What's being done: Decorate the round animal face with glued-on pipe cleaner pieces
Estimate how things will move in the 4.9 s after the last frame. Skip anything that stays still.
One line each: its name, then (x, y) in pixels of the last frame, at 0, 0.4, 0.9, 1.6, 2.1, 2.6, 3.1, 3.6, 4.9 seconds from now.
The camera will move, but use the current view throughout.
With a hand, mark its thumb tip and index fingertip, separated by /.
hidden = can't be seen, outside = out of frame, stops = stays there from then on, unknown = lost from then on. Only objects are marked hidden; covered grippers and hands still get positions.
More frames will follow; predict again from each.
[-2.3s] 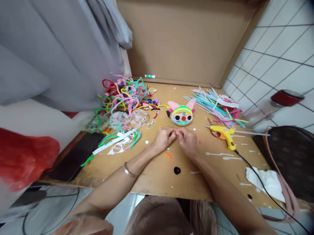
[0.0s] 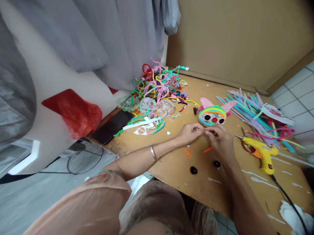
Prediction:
left hand: (203, 131)/(201, 134) (202, 132)/(201, 135) (200, 128)/(198, 131) (210, 131)/(203, 131) (205, 131)/(203, 131) (199, 131)/(201, 132) (204, 130)/(200, 133) (203, 132)/(200, 136) (201, 134)/(199, 137)
right hand: (206, 130)/(204, 132) (207, 131)/(203, 134) (212, 130)/(209, 129) (208, 131)/(206, 134) (207, 131)/(204, 134) (206, 131)/(203, 134) (208, 131)/(205, 134) (205, 131)/(207, 138) (204, 131)/(202, 137)

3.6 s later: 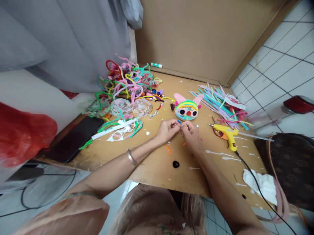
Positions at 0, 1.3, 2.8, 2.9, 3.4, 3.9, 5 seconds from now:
left hand: (181, 126)/(178, 131) (179, 128)/(178, 131) (181, 128)/(181, 132) (181, 128)/(180, 133) (181, 128)/(179, 132) (178, 126)/(176, 131) (184, 124)/(177, 123)

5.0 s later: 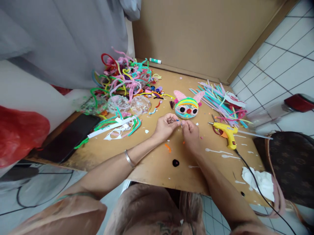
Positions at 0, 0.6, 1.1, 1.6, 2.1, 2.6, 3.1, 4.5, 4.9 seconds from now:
short blue pipe cleaner piece: (178, 121) (177, 123) (177, 121) (179, 119) (183, 119) (182, 120) (179, 121) (188, 106) (189, 105)
left hand: (184, 123)/(177, 122) (180, 120)/(176, 121) (178, 117)/(174, 118) (171, 111)/(168, 112) (177, 117)/(176, 121) (179, 121)/(180, 123) (180, 121)/(180, 124) (183, 105)/(183, 105) (184, 106)/(184, 108)
right hand: (181, 120)/(185, 130) (178, 123)/(179, 130) (178, 125)/(178, 128) (181, 123)/(186, 128) (189, 117)/(189, 124) (185, 120)/(184, 124) (184, 119)/(184, 126) (193, 106)/(193, 108) (194, 106)/(192, 107)

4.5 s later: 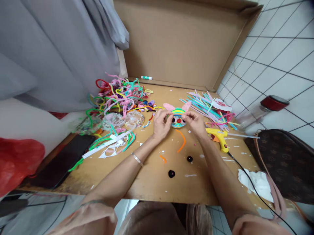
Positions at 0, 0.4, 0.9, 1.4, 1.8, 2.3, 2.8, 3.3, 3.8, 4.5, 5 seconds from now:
right hand: (181, 116)/(182, 117) (182, 115)/(181, 116) (183, 115)/(183, 116) (183, 116)/(183, 117) (184, 115)/(183, 116) (188, 114)/(185, 112) (187, 115)/(183, 116) (186, 118)/(182, 119) stops

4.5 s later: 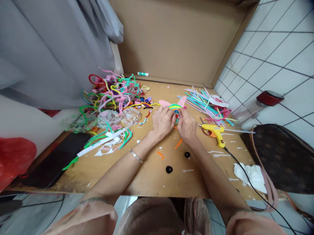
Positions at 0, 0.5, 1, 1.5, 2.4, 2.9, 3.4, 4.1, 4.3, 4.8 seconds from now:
short blue pipe cleaner piece: (177, 112) (177, 112) (178, 114) (172, 124) (173, 131) (172, 130) (168, 137) (159, 142) (163, 136) (170, 130)
left hand: (174, 114)/(173, 117) (174, 114)/(173, 116) (175, 115)/(175, 118) (172, 126)/(169, 131) (171, 133)/(171, 138) (170, 127)/(168, 134) (161, 123)/(159, 130) (148, 110)/(149, 106) (153, 117)/(154, 112) (168, 130)/(171, 132)
right hand: (182, 116)/(177, 111) (183, 116)/(178, 110) (181, 115)/(178, 109) (176, 126)/(174, 127) (174, 128)/(172, 131) (176, 130)/(177, 133) (171, 137)/(174, 140) (164, 143)/(165, 145) (167, 138)/(168, 141) (172, 130)/(173, 132)

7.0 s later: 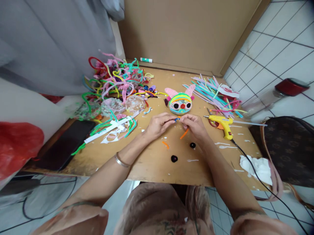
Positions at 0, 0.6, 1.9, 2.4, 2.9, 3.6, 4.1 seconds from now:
right hand: (180, 119)/(181, 122) (179, 119)/(179, 123) (180, 117)/(178, 120) (176, 121)/(173, 124) (176, 121)/(173, 123) (179, 119)/(176, 122) (178, 120)/(177, 125)

